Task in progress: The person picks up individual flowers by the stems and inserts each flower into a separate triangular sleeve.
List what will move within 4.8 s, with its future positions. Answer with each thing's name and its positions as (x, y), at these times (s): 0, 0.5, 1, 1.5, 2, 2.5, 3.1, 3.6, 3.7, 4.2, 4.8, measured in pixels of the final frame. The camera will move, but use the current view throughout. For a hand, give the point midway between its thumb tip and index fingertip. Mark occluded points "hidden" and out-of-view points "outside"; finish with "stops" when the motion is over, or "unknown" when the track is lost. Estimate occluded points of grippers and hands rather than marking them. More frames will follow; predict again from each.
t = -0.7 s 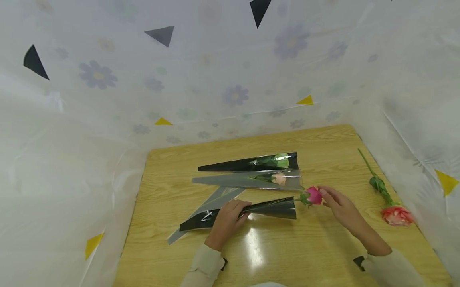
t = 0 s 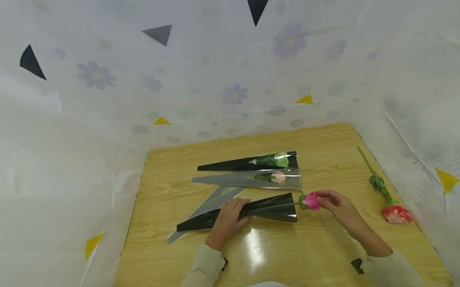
magenta rose: (308, 202) (304, 203) (301, 203) (296, 205) (290, 208) (282, 205) (281, 201) (273, 200) (271, 200) (265, 196) (269, 189)
black triangular sleeve: (243, 211) (243, 211) (245, 212) (245, 212) (247, 213) (247, 208) (250, 201) (250, 199) (251, 199) (246, 196) (249, 190)
left hand: (253, 209) (254, 209) (256, 210) (256, 211) (258, 211) (259, 206) (261, 199) (261, 198) (262, 198) (257, 194) (261, 188)
right hand: (319, 197) (316, 198) (312, 198) (308, 202) (303, 205) (296, 203) (294, 200) (291, 201) (292, 202) (297, 194) (281, 201)

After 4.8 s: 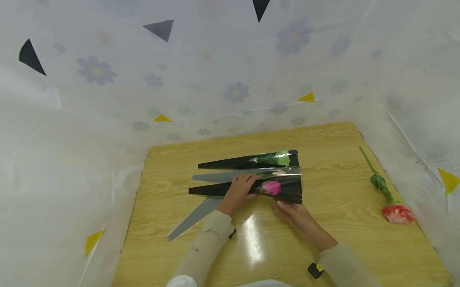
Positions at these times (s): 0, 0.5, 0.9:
right hand: (282, 200) (280, 189) (277, 188)

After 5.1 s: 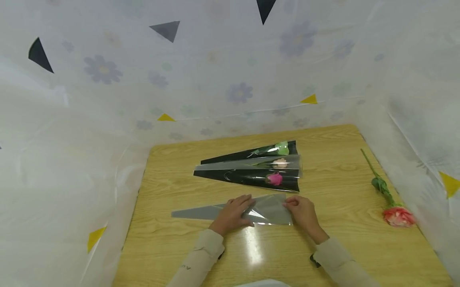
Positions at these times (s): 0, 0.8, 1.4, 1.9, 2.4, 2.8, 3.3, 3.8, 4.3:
left hand: (257, 212) (260, 209) (261, 212) (265, 212) (266, 211) (266, 210) (262, 206) stops
right hand: (287, 203) (285, 201) (276, 210) (276, 205) (276, 206) (277, 203) (291, 199) (298, 207) (327, 197)

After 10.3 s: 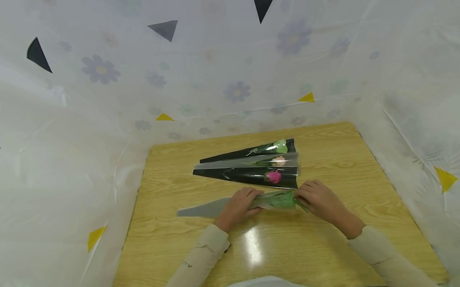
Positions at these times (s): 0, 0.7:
right hand: (296, 199) (304, 192)

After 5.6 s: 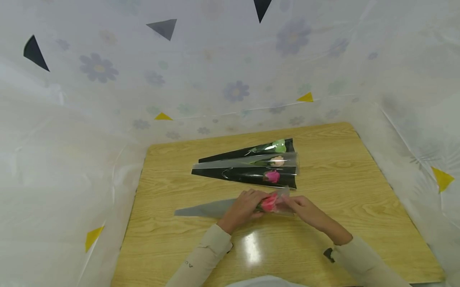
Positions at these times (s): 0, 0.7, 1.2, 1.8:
gray translucent triangular sleeve: (237, 207) (241, 206) (240, 204) (244, 195)
coral pink rose with leafy stem: (263, 204) (264, 206) (263, 205) (271, 195)
left hand: (271, 205) (273, 206) (272, 205) (278, 196)
right hand: (282, 201) (278, 204) (281, 203) (295, 197)

